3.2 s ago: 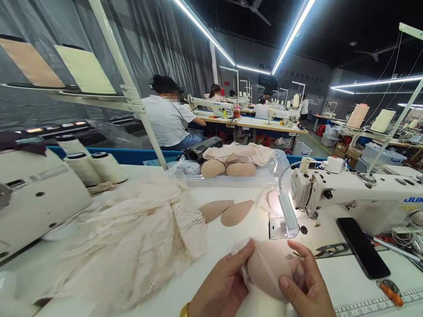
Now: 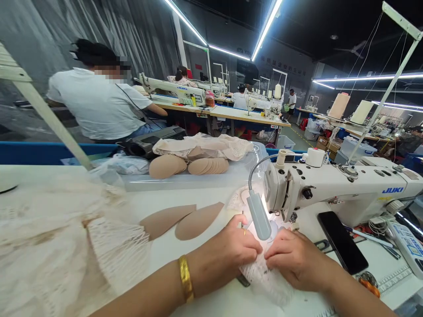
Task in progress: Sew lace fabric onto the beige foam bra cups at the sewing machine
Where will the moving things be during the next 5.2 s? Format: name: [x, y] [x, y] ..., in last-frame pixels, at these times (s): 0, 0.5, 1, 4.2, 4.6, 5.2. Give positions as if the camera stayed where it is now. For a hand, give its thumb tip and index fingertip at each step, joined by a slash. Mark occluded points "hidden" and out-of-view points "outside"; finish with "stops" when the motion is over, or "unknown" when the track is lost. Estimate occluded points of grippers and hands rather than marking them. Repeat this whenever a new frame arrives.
lace-covered bra cup: [263, 264] [266, 252] [269, 245] [268, 242] [266, 242] [259, 250]
left hand: [246, 252]/[241, 271] [255, 238]/[253, 257] [252, 241]/[259, 253] [252, 241]/[265, 249] [255, 256]/[260, 270] unknown
right hand: [276, 260]/[268, 273] [284, 246]/[274, 253] [288, 234]/[276, 234] [288, 232]/[278, 231] [285, 251]/[283, 263] [283, 245]/[275, 251]

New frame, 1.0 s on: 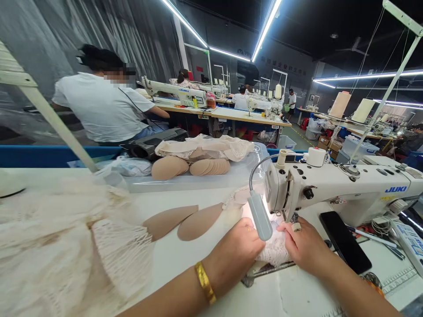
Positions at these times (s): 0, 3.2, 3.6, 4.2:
lace-covered bra cup: [271, 245] [269, 243] [268, 243] [261, 250]
left hand: [254, 242]/[261, 254] [253, 242]/[267, 249] [257, 256]/[263, 270] unknown
right hand: [290, 234]/[278, 234] [290, 232]/[279, 231] [287, 251]/[285, 264] [285, 245]/[277, 251]

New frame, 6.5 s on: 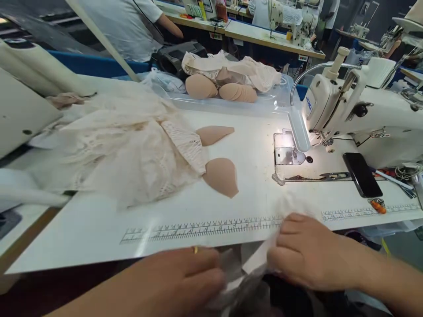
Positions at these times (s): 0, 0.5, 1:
lace-covered bra cup: [264, 255] [279, 270] [276, 278]
right hand: [272, 251]/[275, 255] [274, 283]/[268, 251] [272, 269]/[262, 254]

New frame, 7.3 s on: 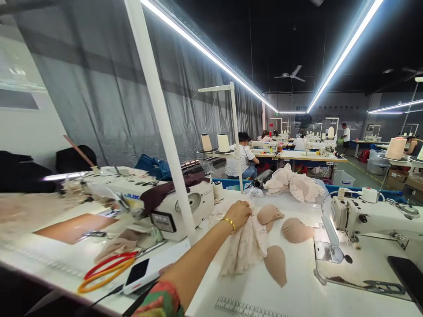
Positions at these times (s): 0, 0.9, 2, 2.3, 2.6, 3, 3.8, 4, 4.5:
cream lace fabric piece: [245, 238] hidden [307, 273] [312, 284] [314, 295] [323, 313] [331, 284] [340, 291] [329, 266]
single beige foam bra cup: [276, 264] [276, 264] [276, 264] [276, 264] [276, 264] [276, 264] [304, 278] [314, 283] [319, 266]

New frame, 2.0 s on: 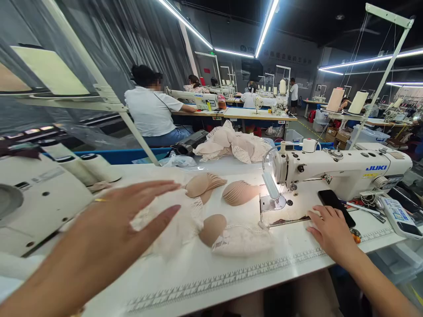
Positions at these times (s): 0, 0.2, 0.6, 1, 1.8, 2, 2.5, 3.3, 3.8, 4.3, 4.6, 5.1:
cream lace fabric piece: [243, 240] [250, 245] [248, 259] [255, 273] [268, 238] [276, 241] [267, 225] [268, 210] [266, 208] [266, 211] stops
single beige foam bra cup: [213, 229] [213, 229] [213, 229] [213, 229] [244, 239] [253, 242] [258, 226] [266, 216] stops
left hand: [181, 209]/[187, 191] [238, 257]/[240, 244] [244, 247]/[245, 252] [260, 240]/[252, 260] unknown
right hand: [309, 223]/[306, 218] [268, 254]/[263, 241] [246, 268]/[249, 250] [258, 249]/[271, 244] [266, 220]/[272, 214] [269, 216]/[270, 215] [272, 226]/[269, 215] [282, 215]/[275, 220] [279, 219]/[273, 223] [279, 226]/[268, 228] [279, 223]/[271, 225] [279, 226]/[270, 229]

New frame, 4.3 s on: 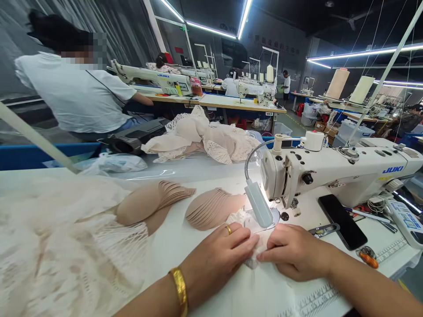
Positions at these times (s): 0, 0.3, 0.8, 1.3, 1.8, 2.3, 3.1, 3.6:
single beige foam bra cup: [252, 245] [253, 245] [255, 244] [259, 241] [258, 240] [259, 240] [261, 236] [257, 238]
left hand: [246, 245]/[256, 247] [248, 246]/[256, 252] [251, 248]/[259, 250] [260, 233]/[260, 242] [258, 232]/[257, 241] [258, 233]/[260, 240] [262, 222]/[265, 228] [264, 221]/[268, 225]
right hand: [275, 256]/[259, 262] [275, 251]/[263, 254] [275, 255]/[262, 262] [279, 242]/[267, 249] [279, 246]/[263, 253] [279, 239]/[266, 242] [282, 231]/[275, 237] [281, 237]/[276, 243]

